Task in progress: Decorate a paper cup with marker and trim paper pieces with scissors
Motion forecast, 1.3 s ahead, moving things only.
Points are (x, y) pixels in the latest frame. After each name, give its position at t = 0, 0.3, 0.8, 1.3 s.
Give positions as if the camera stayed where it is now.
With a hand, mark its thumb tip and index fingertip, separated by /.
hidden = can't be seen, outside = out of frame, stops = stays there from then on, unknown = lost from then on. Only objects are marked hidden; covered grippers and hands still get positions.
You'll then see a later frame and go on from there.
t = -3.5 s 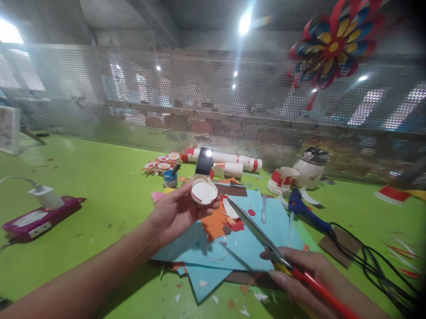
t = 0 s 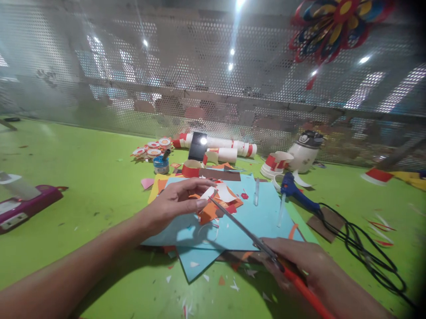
right hand: (262, 269)/(248, 262) (260, 265)/(263, 279) (262, 268)/(252, 267) (261, 270)/(269, 288)

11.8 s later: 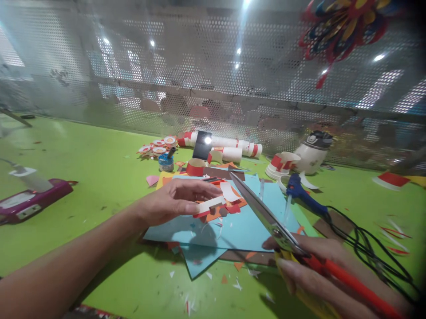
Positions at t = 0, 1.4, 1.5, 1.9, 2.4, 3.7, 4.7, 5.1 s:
round white paper cup base: (210, 204) (214, 196) (214, 193) (211, 187) (207, 188) (209, 192) stops
large red-handled scissors: (288, 239) (279, 237) (279, 234) (273, 246) (267, 241) stops
left hand: (200, 213)/(222, 197) (215, 210)/(222, 185) (215, 206)/(220, 180) (213, 205)/(216, 168) (210, 208)/(210, 175) (208, 206)/(215, 172) (210, 207)/(211, 172) (209, 207)/(212, 173)
right hand: (286, 262)/(276, 279) (269, 244)/(268, 252) (271, 243)/(265, 246) (272, 260)/(257, 253) (283, 261)/(262, 231) (285, 261)/(266, 236) (279, 261)/(264, 233) (280, 260)/(263, 234)

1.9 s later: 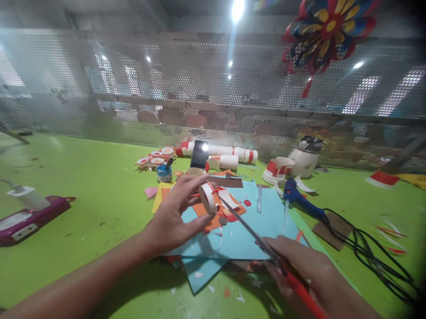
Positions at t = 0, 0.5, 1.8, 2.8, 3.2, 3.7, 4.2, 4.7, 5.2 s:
round white paper cup base: (208, 198) (205, 198) (207, 202) (205, 202) (206, 203) (205, 203) (206, 203) (207, 204) (209, 207)
large red-handled scissors: (273, 253) (267, 249) (266, 251) (268, 250) (269, 250) (269, 251) (269, 250) (270, 253) (283, 239)
left hand: (211, 215)/(213, 179) (209, 218)/(208, 186) (208, 217)/(212, 183) (209, 217)/(208, 182) (208, 217)/(209, 183) (208, 217)/(210, 184) (207, 216)/(212, 183) (205, 216)/(212, 183) (208, 217)/(213, 189)
right hand: (272, 268)/(258, 262) (284, 269)/(261, 239) (286, 269)/(265, 244) (280, 269)/(263, 241) (281, 268)/(263, 241) (287, 270)/(265, 245) (285, 268)/(263, 242) (284, 271)/(265, 246) (288, 253)/(272, 236)

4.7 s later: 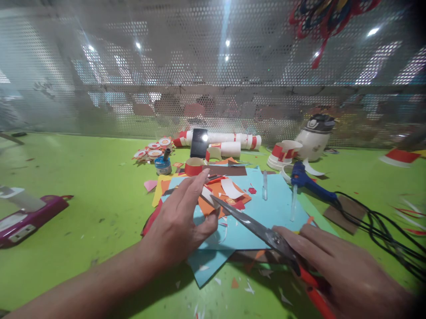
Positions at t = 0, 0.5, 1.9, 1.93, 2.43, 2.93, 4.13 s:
round white paper cup base: (208, 195) (210, 198) (215, 204) (215, 204) (215, 202) (228, 204) (208, 194)
large red-handled scissors: (280, 243) (294, 227) (280, 209) (280, 207) stops
left hand: (207, 208)/(211, 172) (210, 209)/(213, 178) (207, 198)/(226, 188) (206, 198)/(226, 187) (207, 195)/(227, 190) (221, 194)/(237, 201) (195, 191)/(218, 174)
right hand: (296, 261)/(273, 237) (300, 242)/(282, 224) (277, 214)/(283, 206) (277, 215)/(283, 207) (277, 215)/(279, 206) stops

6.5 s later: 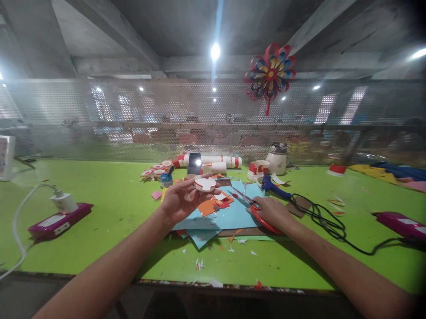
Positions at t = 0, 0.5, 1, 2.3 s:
round white paper cup base: (205, 184) (205, 185) (205, 186) (198, 191)
large red-handled scissors: (253, 204) (254, 202) (254, 200) (245, 215)
left hand: (197, 180)/(213, 173) (197, 179)/(211, 174) (199, 178)/(212, 179) (203, 178)/(207, 186)
right hand: (251, 209)/(255, 205) (253, 205)/(254, 201) (253, 202)/(249, 195) (241, 222)/(236, 220)

